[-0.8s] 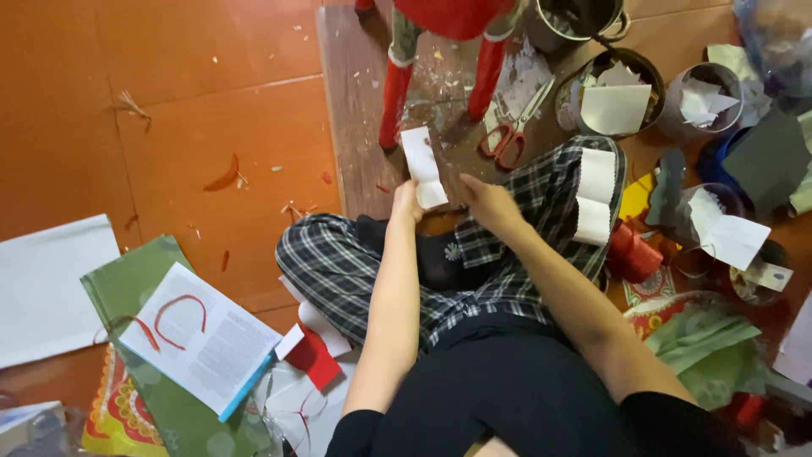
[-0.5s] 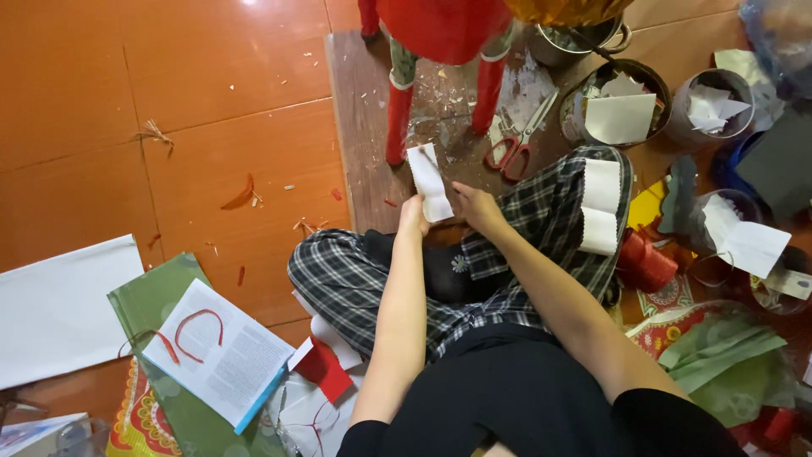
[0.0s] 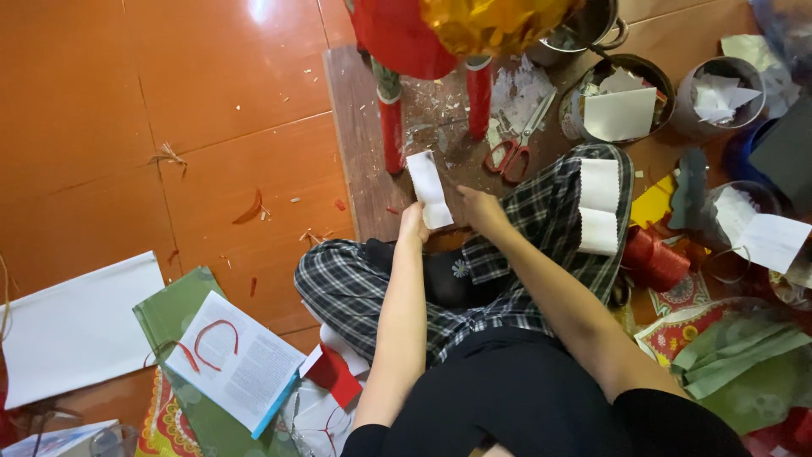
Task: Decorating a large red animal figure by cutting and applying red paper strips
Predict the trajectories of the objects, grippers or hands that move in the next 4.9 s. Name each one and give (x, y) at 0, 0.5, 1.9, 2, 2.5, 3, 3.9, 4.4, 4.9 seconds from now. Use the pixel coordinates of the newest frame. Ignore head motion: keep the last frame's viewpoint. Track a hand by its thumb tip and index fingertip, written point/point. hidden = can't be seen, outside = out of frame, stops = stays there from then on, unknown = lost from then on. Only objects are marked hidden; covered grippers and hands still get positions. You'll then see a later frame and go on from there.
red paper strip with white back: (429, 190) (438, 209) outside outside outside outside outside outside (438, 24)
large red animal figure with gold muzzle: (444, 32) (444, 32) (444, 32) (444, 32) (444, 32) outside outside outside outside
thin dark glue brush: (450, 182) (569, 86) hidden hidden (725, 210) stops
left hand: (425, 195)/(420, 199) (427, 201)/(421, 191) (219, 95)/(337, 97) (186, 24)/(298, 45) outside outside outside outside (331, 87)/outside
right hand: (463, 199)/(459, 187) (579, 118)/(578, 105) outside outside outside outside outside outside outside

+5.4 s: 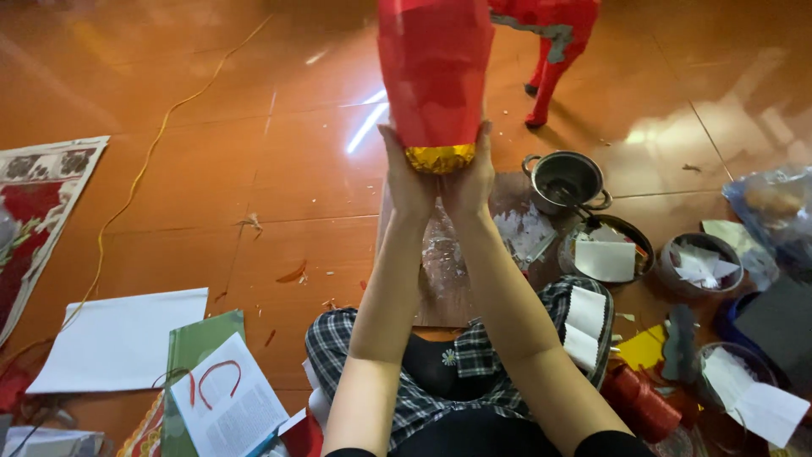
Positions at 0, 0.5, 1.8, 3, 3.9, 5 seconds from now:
red paper strip with white back: (438, 118) (433, 113) (429, 122) (428, 121) (439, 99) (439, 99)
large red animal figure with gold muzzle: (435, 74) (431, 73) (431, 81) (432, 78) (424, 129) (482, 75)
white zigzag-edged paper strip: (584, 329) (584, 329) (584, 329) (584, 329) (584, 329) (552, 289)
left hand: (373, 108)/(409, 102) (389, 127)/(377, 86) (375, 130)/(365, 88) (387, 124)/(398, 85) (440, 251)/(440, 243) (413, 163)/(403, 142)
right hand: (489, 134)/(460, 109) (479, 121)/(471, 82) (486, 92)/(492, 41) (466, 140)/(484, 83) (629, 276)/(623, 264) (538, 319)/(549, 313)

